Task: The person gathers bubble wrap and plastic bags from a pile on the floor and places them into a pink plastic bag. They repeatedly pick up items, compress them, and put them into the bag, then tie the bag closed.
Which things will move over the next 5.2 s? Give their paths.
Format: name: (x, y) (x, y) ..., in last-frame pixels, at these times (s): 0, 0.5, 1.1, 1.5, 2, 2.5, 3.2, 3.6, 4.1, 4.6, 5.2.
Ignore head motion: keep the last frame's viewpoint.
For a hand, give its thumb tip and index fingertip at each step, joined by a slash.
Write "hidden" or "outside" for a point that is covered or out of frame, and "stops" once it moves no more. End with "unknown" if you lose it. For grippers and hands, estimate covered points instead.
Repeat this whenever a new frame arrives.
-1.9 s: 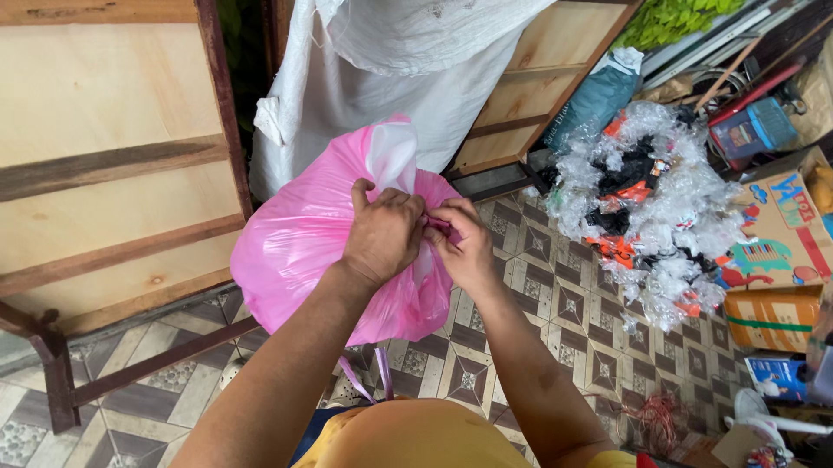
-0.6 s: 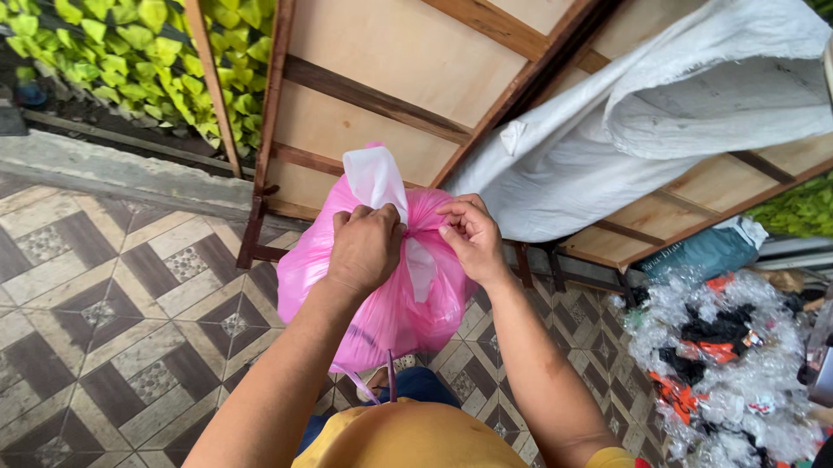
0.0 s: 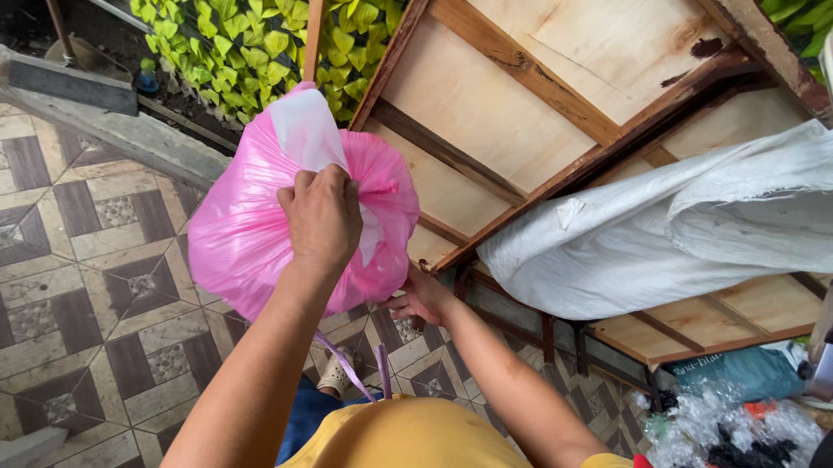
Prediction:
pink plastic bag: (299, 208) (246, 88) (197, 43) (197, 43) hidden hidden hidden hidden hidden hidden hidden
left hand: (357, 186)/(347, 188) (281, 57)/(270, 52) (261, 58)/(256, 61) (365, 126)/(360, 126) (511, 259)/(518, 237) (627, 383)/(634, 376) (726, 442)/(727, 435) outside outside outside outside
right hand: (405, 262)/(387, 269) (351, 151)/(325, 147) (342, 138)/(356, 126) (436, 201)/(454, 191) (560, 380)/(601, 377) outside outside outside outside outside outside

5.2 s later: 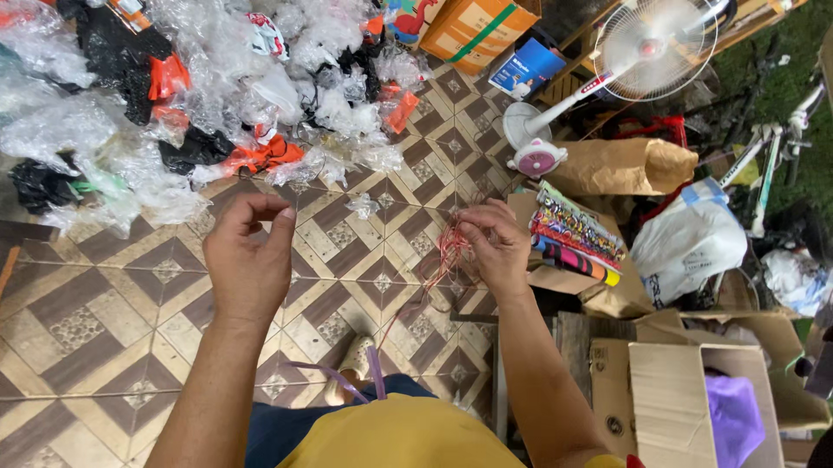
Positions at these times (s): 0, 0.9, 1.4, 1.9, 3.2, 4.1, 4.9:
small white plastic scrap: (363, 205) (363, 205) (363, 205) (363, 205) (345, 238) (258, 182) (249, 176)
clear plastic wrap with yellowish tape: hidden (319, 165) (319, 165) (319, 165) (319, 165) (333, 159) (249, 166)
left hand: (291, 210)/(274, 196) (309, 132)/(304, 131) (289, 98)/(275, 90) (288, 98)/(273, 90) (283, 186)/(272, 184) (265, 190)/(241, 169) (259, 174)/(242, 162)
right hand: (463, 225)/(468, 214) (451, 155)/(452, 142) (419, 117)/(423, 98) (406, 110)/(406, 97) (349, 239)/(343, 235) (340, 166)/(344, 162) (334, 211)/(331, 177)

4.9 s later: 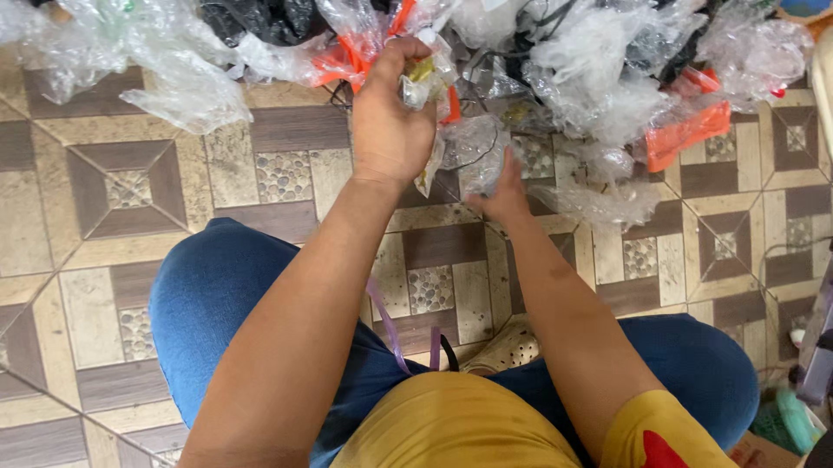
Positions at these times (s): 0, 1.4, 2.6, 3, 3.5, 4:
clear plastic wrap with yellowish tape: (429, 75) (665, 269) outside (800, 176) (794, 286) (685, 241)
clear bubble wrap piece: (599, 202) (730, 249) outside outside outside outside
left hand: (434, 102)/(425, 58) (651, 300)/(693, 237) outside outside (799, 314)/outside (760, 275)/outside
right hand: (469, 197)/(503, 150) (677, 234)/(719, 194) outside outside outside outside

